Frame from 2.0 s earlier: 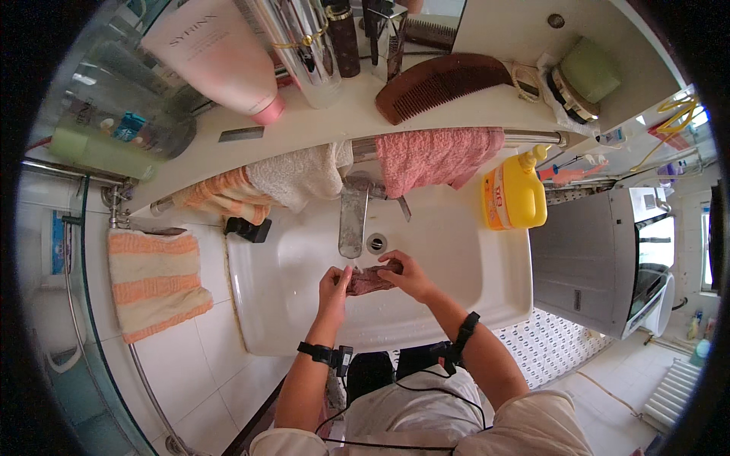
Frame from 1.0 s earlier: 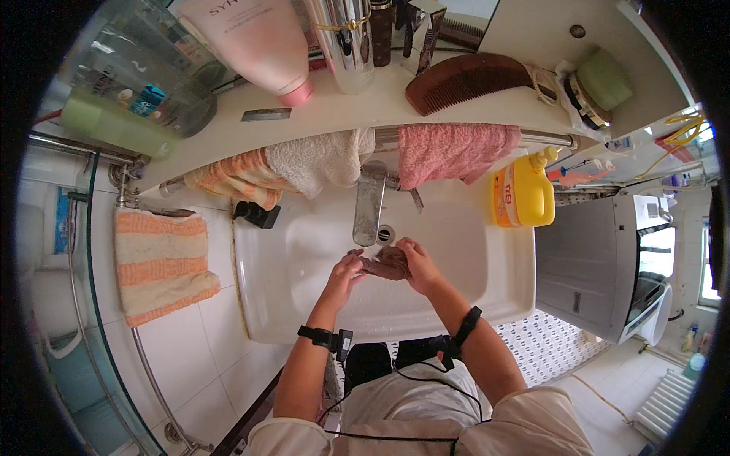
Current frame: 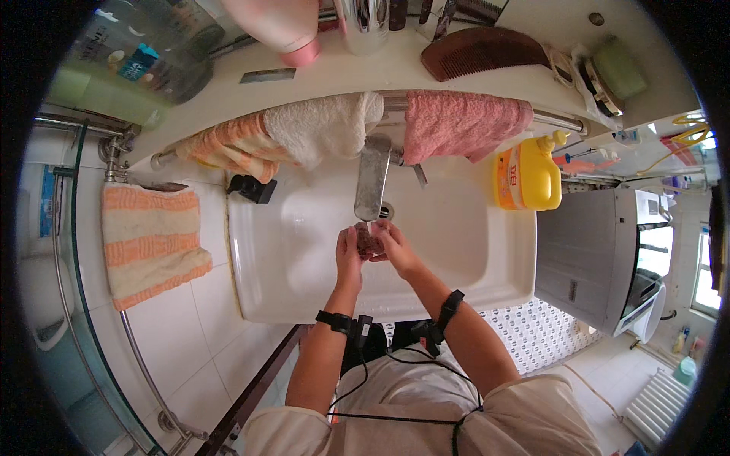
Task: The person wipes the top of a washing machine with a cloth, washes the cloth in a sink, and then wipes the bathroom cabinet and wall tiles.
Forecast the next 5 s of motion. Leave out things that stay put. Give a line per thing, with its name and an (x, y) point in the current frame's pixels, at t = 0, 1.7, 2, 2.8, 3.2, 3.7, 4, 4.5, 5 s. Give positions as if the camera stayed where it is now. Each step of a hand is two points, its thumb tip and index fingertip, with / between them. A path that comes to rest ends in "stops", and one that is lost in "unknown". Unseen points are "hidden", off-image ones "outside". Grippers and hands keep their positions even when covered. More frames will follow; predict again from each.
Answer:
dusty pink cleaning cloth: (368, 242) (375, 245) (372, 236) (373, 242) (374, 242) (376, 243) (380, 239) (386, 232) (373, 238)
left hand: (349, 227)/(361, 231) (355, 220)/(368, 232) (339, 224)/(347, 230) (373, 232)/(371, 228) (362, 229)/(369, 227) (358, 221)/(367, 218) (360, 221)/(371, 221) (334, 221)/(349, 227) (327, 224)/(341, 225)
right hand: (371, 227)/(369, 235) (380, 222)/(376, 230) (388, 225)/(389, 226) (377, 218)/(367, 229) (372, 222)/(369, 237) (374, 231)/(377, 229) (368, 219)/(371, 227) (401, 230)/(400, 223) (390, 227)/(387, 231)

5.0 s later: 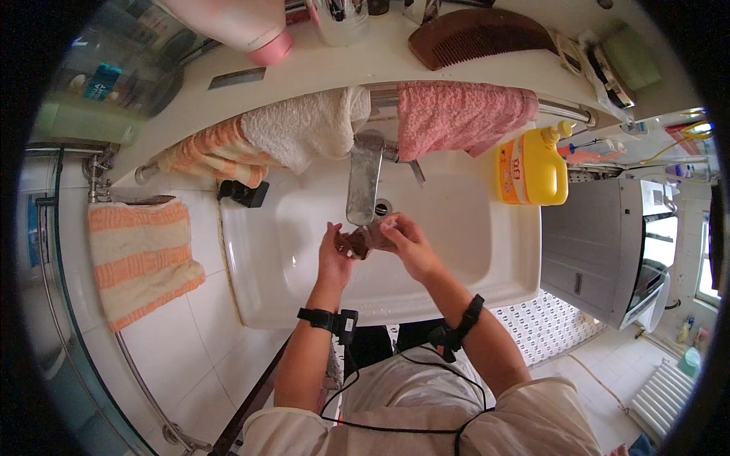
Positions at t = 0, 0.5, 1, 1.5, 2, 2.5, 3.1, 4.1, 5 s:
left hand: (320, 227)/(334, 226) (344, 221)/(361, 222) (360, 221)/(356, 218) (348, 217)/(361, 217) (346, 215)/(362, 217) (310, 229)/(328, 227) (319, 227)/(337, 225) (353, 222)/(359, 224) (311, 228)/(330, 230)
right hand: (383, 228)/(381, 231) (378, 223)/(384, 222) (364, 212)/(352, 219) (357, 226)/(353, 232) (362, 226)/(366, 229) (407, 214)/(401, 223) (385, 229)/(385, 226) (357, 228)/(364, 230) (395, 221)/(391, 220)

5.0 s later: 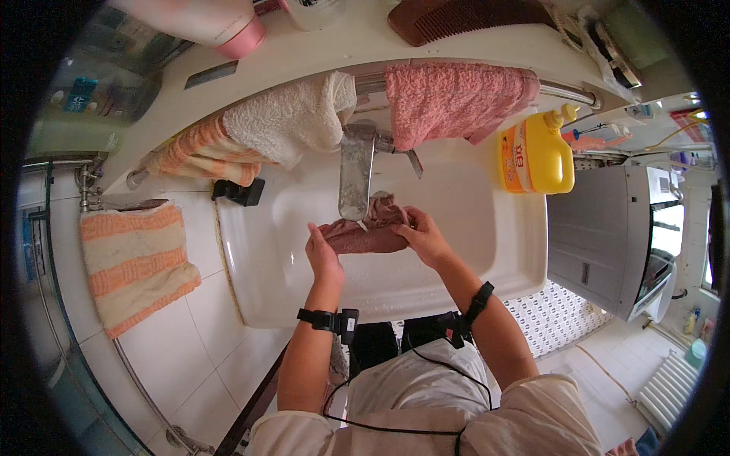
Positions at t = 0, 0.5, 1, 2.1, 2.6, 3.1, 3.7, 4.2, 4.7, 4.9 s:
dusty pink cleaning cloth: (367, 235) (380, 226) hidden (367, 238) (372, 228) (383, 224) (375, 231) (360, 231) (380, 224) (370, 233)
left hand: (311, 224)/(330, 226) (331, 219)/(348, 213) (362, 218)/(371, 212) (349, 219)/(354, 222) (351, 218)/(352, 210) (339, 224)/(352, 223) (350, 227)/(362, 226) (322, 213)/(324, 209) (355, 230)/(349, 220) (350, 216)/(358, 220)
right hand: (395, 214)/(391, 214) (398, 205)/(388, 213) (375, 200)/(363, 208) (363, 234)/(365, 232) (382, 214)/(379, 212) (414, 204)/(405, 216) (387, 235)/(379, 209) (397, 244)/(396, 223) (394, 210)/(383, 211) (384, 207)/(379, 213)

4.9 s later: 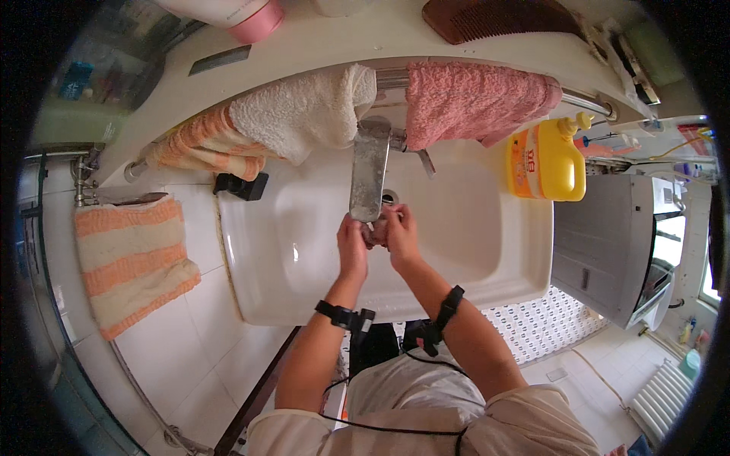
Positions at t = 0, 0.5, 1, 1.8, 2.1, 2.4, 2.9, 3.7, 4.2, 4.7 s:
dusty pink cleaning cloth: (374, 231) hidden hidden (373, 237) (383, 247) hidden hidden (409, 242) (423, 279) (426, 344)
left hand: (355, 213)/(363, 218) (370, 221)/(372, 217) (355, 217)/(363, 217) (354, 216)/(366, 212) (366, 223)/(371, 224) (381, 224)/(389, 238) (402, 235)/(394, 238) (393, 219)/(409, 225) (401, 272)/(394, 271) (406, 340)/(390, 341)
right hand: (390, 206)/(384, 212) (381, 202)/(359, 218) (358, 220)/(363, 226) (420, 176)/(423, 185) (403, 205)/(409, 204) (392, 229)/(385, 241) (406, 223)/(383, 233) (415, 231)/(415, 234) (451, 268)/(452, 266) (469, 325)/(473, 320)

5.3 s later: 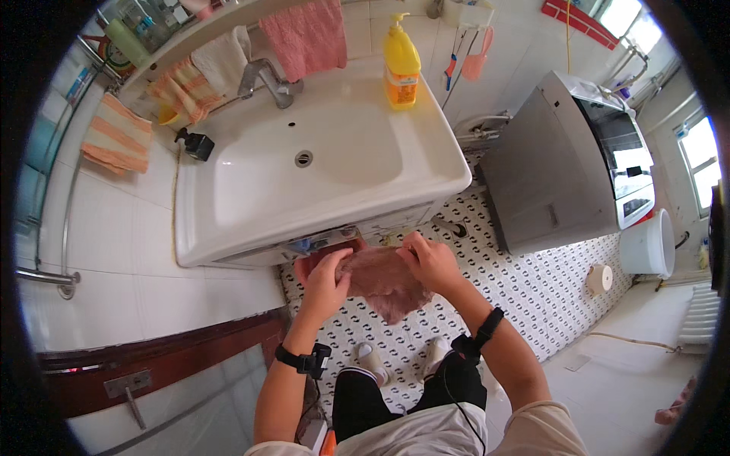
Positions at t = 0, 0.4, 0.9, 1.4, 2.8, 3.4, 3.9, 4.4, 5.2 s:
dusty pink cleaning cloth: (382, 280) (378, 246) (420, 208) (372, 205) (337, 207) (253, 234) (230, 248) (357, 206) (427, 181)
left hand: (353, 272)/(353, 258) (357, 251)/(359, 240) (390, 213)/(393, 217) (344, 219)/(345, 211) (321, 220)/(314, 209) (244, 247)/(229, 240) (234, 254)/(211, 255) (345, 226)/(329, 211) (427, 215)/(421, 191)
right hand: (402, 251)/(411, 244) (417, 239)/(419, 231) (428, 204)/(437, 204) (372, 206)/(374, 192) (333, 223)/(324, 211) (255, 249)/(239, 240) (232, 263)/(215, 255) (344, 222)/(332, 209) (411, 198)/(422, 180)

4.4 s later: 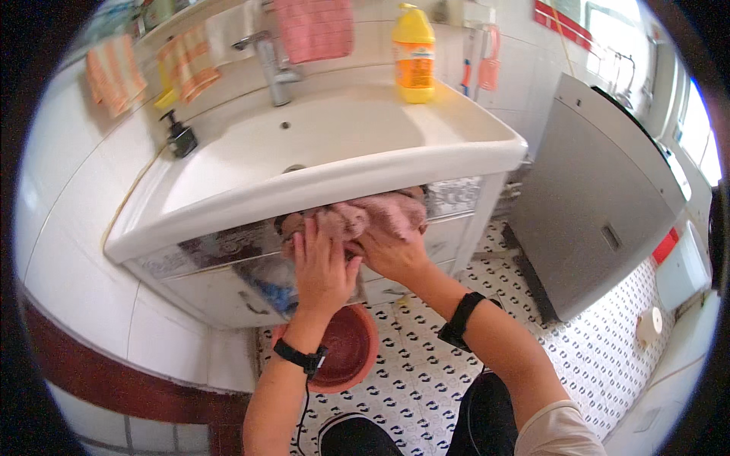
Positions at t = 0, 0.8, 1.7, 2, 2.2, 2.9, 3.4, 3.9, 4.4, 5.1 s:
dusty pink cleaning cloth: (365, 219) (465, 196) (454, 227) (431, 245) (456, 244) (426, 274) (448, 265) (382, 288) (237, 270) (173, 249)
left hand: (344, 256)/(320, 221) (469, 246)/(458, 207) (423, 260)/(420, 226) (402, 275)/(403, 251) (431, 277)/(438, 255) (399, 307)/(406, 284) (414, 308)/(421, 282) (369, 330)/(360, 306) (235, 309)/(204, 304) (184, 271)/(165, 257)
right hand: (343, 247)/(326, 216) (444, 227)/(458, 195) (421, 242)/(427, 219) (414, 259)/(415, 243) (437, 258)/(440, 239) (401, 289)/(411, 270) (416, 286)/(421, 270) (363, 310)/(356, 295) (247, 298)/(231, 286) (184, 275)/(172, 258)

